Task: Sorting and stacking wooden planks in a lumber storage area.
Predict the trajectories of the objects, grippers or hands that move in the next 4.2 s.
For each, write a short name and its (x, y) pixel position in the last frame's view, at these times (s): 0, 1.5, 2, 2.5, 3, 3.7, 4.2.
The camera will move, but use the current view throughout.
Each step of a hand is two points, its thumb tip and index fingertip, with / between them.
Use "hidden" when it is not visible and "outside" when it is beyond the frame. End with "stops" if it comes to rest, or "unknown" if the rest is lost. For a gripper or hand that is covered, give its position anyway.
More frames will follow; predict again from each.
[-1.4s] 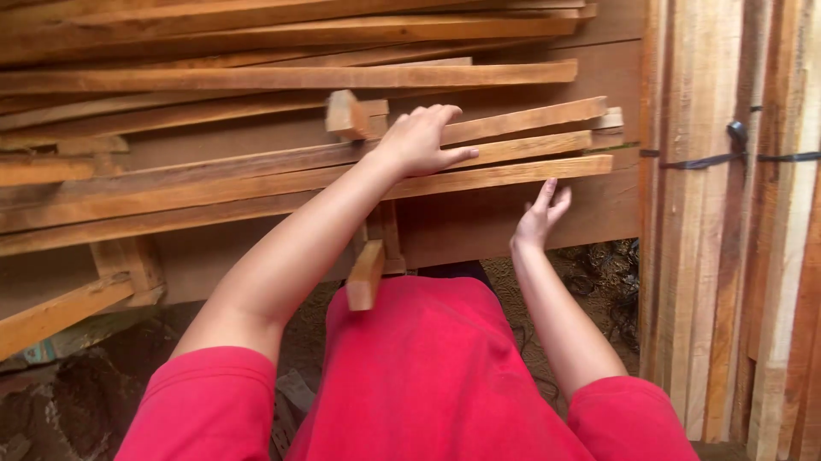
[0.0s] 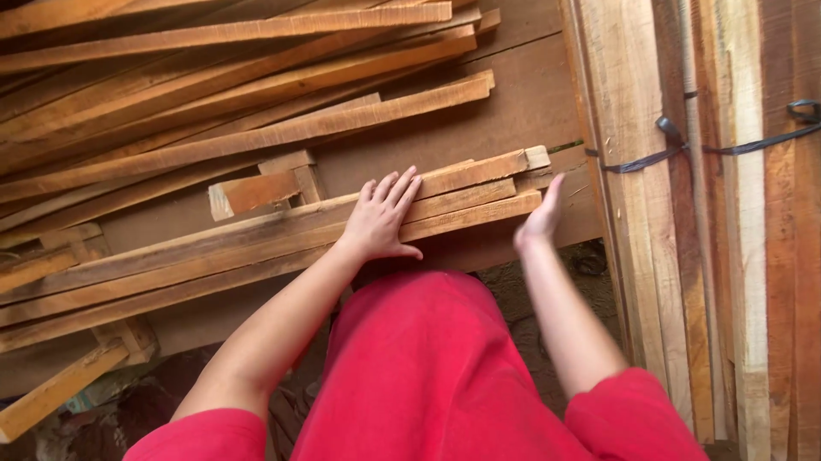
left hand: (419, 259)/(417, 179) (413, 244)/(418, 175) (418, 245)/(418, 177) (427, 223)/(419, 179) (429, 219)/(419, 182) (428, 246)/(422, 182) (437, 234)/(424, 181)
right hand: (566, 175)/(563, 177) (499, 184)/(512, 182) (552, 149)/(538, 144) (548, 158)/(537, 149) (543, 149)/(527, 144) (546, 159)/(551, 169) (544, 158)/(540, 156)

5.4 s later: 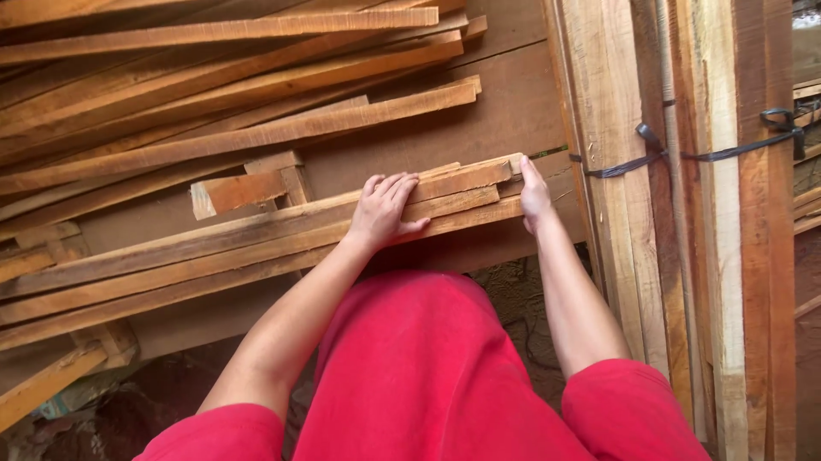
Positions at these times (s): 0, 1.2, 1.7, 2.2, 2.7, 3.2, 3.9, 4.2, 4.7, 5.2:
bunch of long wooden planks: (192, 260) (172, 274) (136, 287) (150, 269) (151, 252) (135, 248) (144, 241) (150, 248) (139, 251) (130, 253)
left hand: (427, 217)/(417, 179) (394, 219)/(386, 188) (202, 291)/(159, 237) (175, 291)/(141, 243) (98, 279)/(146, 281) (50, 253)/(115, 258) (64, 262)/(129, 263) (71, 260)/(134, 263) (77, 261)/(125, 255) (55, 262)/(130, 263)
right hand: (524, 159)/(522, 155) (506, 166)/(528, 144) (189, 268)/(182, 258) (213, 288)/(164, 237) (220, 252)/(258, 250) (192, 211)/(236, 218) (187, 276)/(188, 256) (200, 270)/(158, 211) (195, 270)/(158, 210) (197, 270)/(149, 212)

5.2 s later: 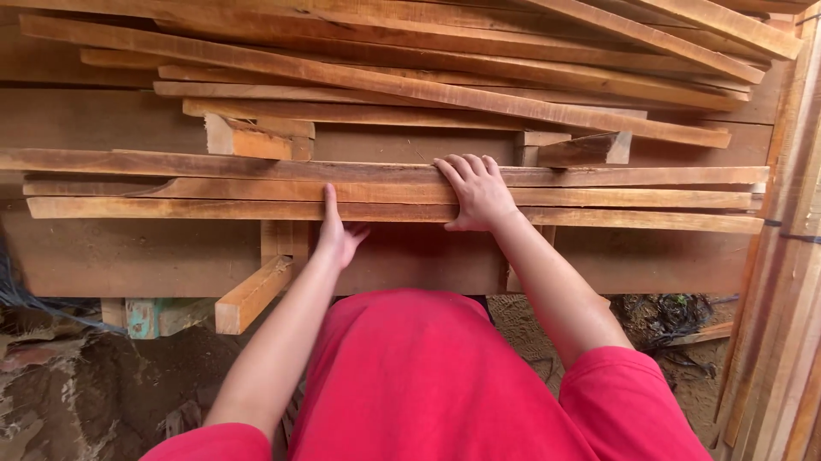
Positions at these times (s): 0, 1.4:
left hand: (326, 176)/(338, 202) (413, 227)/(408, 158)
right hand: (452, 231)/(440, 159) (437, 222)/(449, 169)

